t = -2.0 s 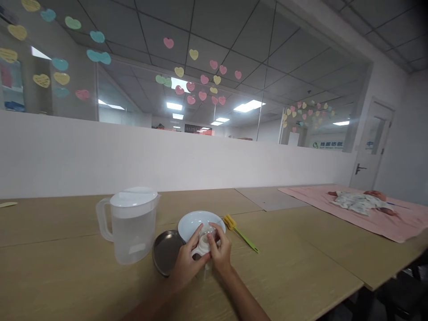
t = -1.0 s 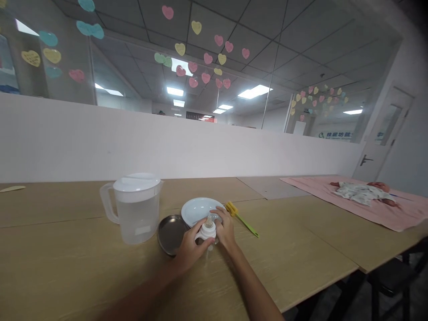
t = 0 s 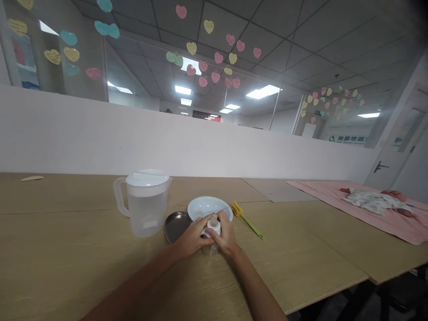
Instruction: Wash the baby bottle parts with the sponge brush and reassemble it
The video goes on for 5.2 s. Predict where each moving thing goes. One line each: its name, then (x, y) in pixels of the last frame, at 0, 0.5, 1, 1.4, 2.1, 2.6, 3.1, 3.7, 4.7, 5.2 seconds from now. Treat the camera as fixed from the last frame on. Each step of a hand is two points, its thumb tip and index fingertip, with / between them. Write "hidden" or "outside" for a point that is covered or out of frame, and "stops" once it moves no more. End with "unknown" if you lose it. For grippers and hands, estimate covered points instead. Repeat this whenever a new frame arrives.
white screw collar ring: (213, 228) (214, 228) (214, 226) (214, 224) (222, 222) (238, 212) (236, 211) (232, 211) (238, 211) (241, 210)
clear nipple with weighted straw: (214, 220) (215, 220) (214, 219) (214, 216) (222, 220) (233, 211) (233, 211) (230, 210) (211, 206) (199, 204)
left hand: (215, 240)/(217, 214) (214, 242)/(214, 209) (216, 243)/(213, 206) (216, 243)/(214, 208) (215, 243)/(214, 210) (217, 245)/(215, 211) (216, 245)/(216, 212) (216, 244)/(216, 214) (228, 229)/(237, 221) (205, 208)/(206, 201)
right hand: (209, 228)/(213, 225) (209, 228)/(216, 225) (228, 218)/(224, 210) (221, 224)/(225, 206) (217, 223)/(220, 213) (236, 205)/(241, 207) (233, 207)/(239, 206) (229, 208)/(231, 207) (221, 229)/(232, 223) (231, 208)/(239, 204)

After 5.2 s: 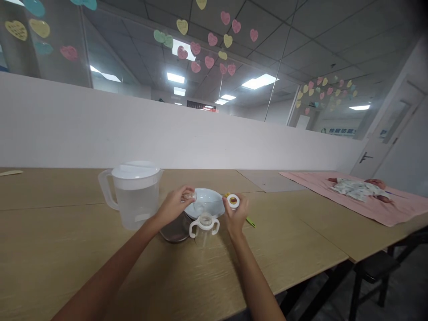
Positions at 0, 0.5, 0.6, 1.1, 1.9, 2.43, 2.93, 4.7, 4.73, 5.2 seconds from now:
white screw collar ring: (233, 202) (216, 209) (215, 209) (210, 211) stops
clear plastic pitcher with lid: (136, 195) (136, 195) (136, 195) (140, 195) (162, 191) (157, 188) (163, 189) (135, 198) stops
yellow sponge brush with green handle: (248, 220) (248, 220) (248, 220) (248, 220) (248, 220) (248, 220) (248, 220) (239, 207) stops
left hand: (196, 200)/(198, 193) (175, 182)/(179, 177) (152, 168)/(154, 163) (116, 170)/(114, 168) (186, 204)/(177, 168) (183, 199)/(173, 165) (176, 190)/(165, 155) (142, 178)/(118, 165) (142, 178)/(118, 165) (204, 200)/(207, 200)
right hand: (223, 200)/(232, 196) (210, 206)/(214, 206) (210, 206)/(213, 207) (216, 204)/(216, 207) (218, 204)/(216, 208) (218, 205)/(216, 209) (218, 206)/(216, 209) (238, 210)/(238, 207) (238, 211)/(239, 208) (241, 216)/(240, 213)

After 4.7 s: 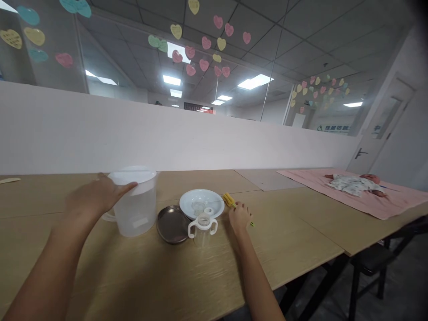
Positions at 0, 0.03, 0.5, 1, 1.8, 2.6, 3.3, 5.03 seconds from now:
clear nipple with weighted straw: hidden hidden hidden hidden (201, 194) (198, 186) (201, 178) (165, 216)
yellow sponge brush with green handle: (234, 206) (234, 206) (233, 206) (237, 205) (239, 190) (223, 197) stops
left hand: (141, 182)/(117, 169) (141, 182)/(117, 169) (202, 201)/(205, 201) (206, 212)/(206, 214) (200, 196)/(202, 196) (205, 195)/(203, 181) (205, 183)/(205, 182) (186, 201)/(184, 205)
right hand: (236, 209)/(237, 206) (236, 211)/(237, 207) (239, 214)/(238, 212) (239, 212)/(237, 207) (240, 206)/(238, 198) (232, 205)/(226, 203) (222, 201)/(220, 207) (229, 203)/(224, 198)

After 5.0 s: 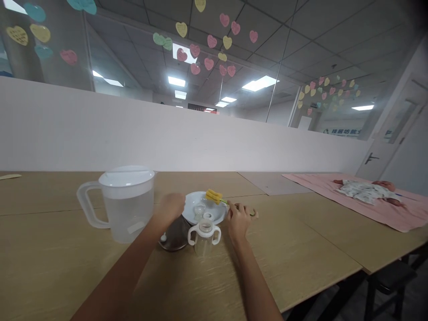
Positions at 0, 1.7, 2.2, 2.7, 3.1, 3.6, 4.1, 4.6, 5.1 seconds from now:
clear bottle cap: (199, 211) (172, 207) (174, 219) stops
yellow sponge brush with green handle: (225, 202) (228, 198) (227, 198) (226, 198) (224, 203) (228, 203) (224, 213) (220, 214) (220, 215)
left hand: (186, 205)/(184, 209) (172, 210)/(176, 198) (180, 208)/(185, 200) unknown
right hand: (233, 209)/(228, 203) (238, 207)/(233, 200) (235, 207)/(231, 199) (234, 207)/(231, 200) (232, 211)/(227, 206) (236, 212)/(232, 212) (235, 214)/(229, 214) (230, 212)/(227, 216) (230, 213)/(227, 217)

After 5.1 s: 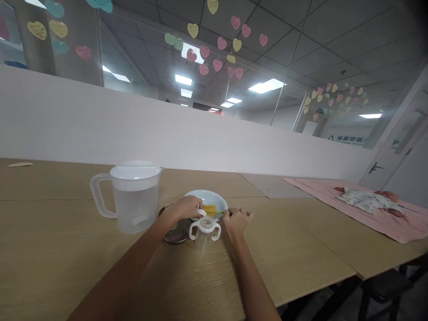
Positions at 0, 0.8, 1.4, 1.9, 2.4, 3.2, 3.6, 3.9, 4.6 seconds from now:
baby bottle with white handles: (205, 234) (205, 234) (205, 234) (205, 234) (205, 234) (205, 234) (202, 236) (213, 223) (192, 191)
white screw collar ring: (201, 212) (200, 194) (201, 193) (171, 217) (169, 219) (173, 225) stops
yellow sponge brush with green handle: (220, 212) (229, 206) (231, 206) (231, 204) (231, 203) (235, 201) (236, 196) (240, 194) (221, 200)
left hand: (200, 217)/(200, 212) (203, 201)/(202, 200) (204, 200)/(199, 198) (179, 222)/(180, 211) (175, 221)/(179, 212) (193, 208)/(187, 212) (209, 241)/(213, 219) (215, 230)/(221, 209) (201, 194)/(205, 180)
right hand: (230, 211)/(227, 215) (237, 212)/(232, 215) (237, 214)/(232, 215) (238, 211)/(233, 215) (238, 211)/(233, 214) (240, 209)/(235, 208) (240, 206)/(238, 199) (241, 209)/(241, 199) (231, 205)/(227, 215)

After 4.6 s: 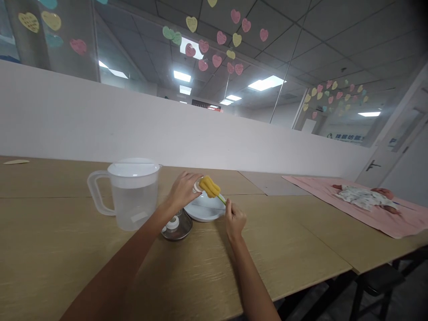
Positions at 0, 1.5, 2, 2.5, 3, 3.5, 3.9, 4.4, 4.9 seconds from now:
baby bottle with white handles: (191, 188) (218, 229) (209, 238) stops
clear nipple with weighted straw: (166, 206) (166, 206) (176, 197) (185, 188) (194, 180) (202, 187) stops
yellow sponge brush with green handle: (220, 197) hidden (224, 215) stops
thin wire straw brush: (208, 207) (208, 207) (208, 207) (209, 205) (211, 207) (237, 208) (238, 205) stops
left hand: (200, 191)/(204, 177) (227, 232)/(229, 203) (209, 221)/(213, 200) unknown

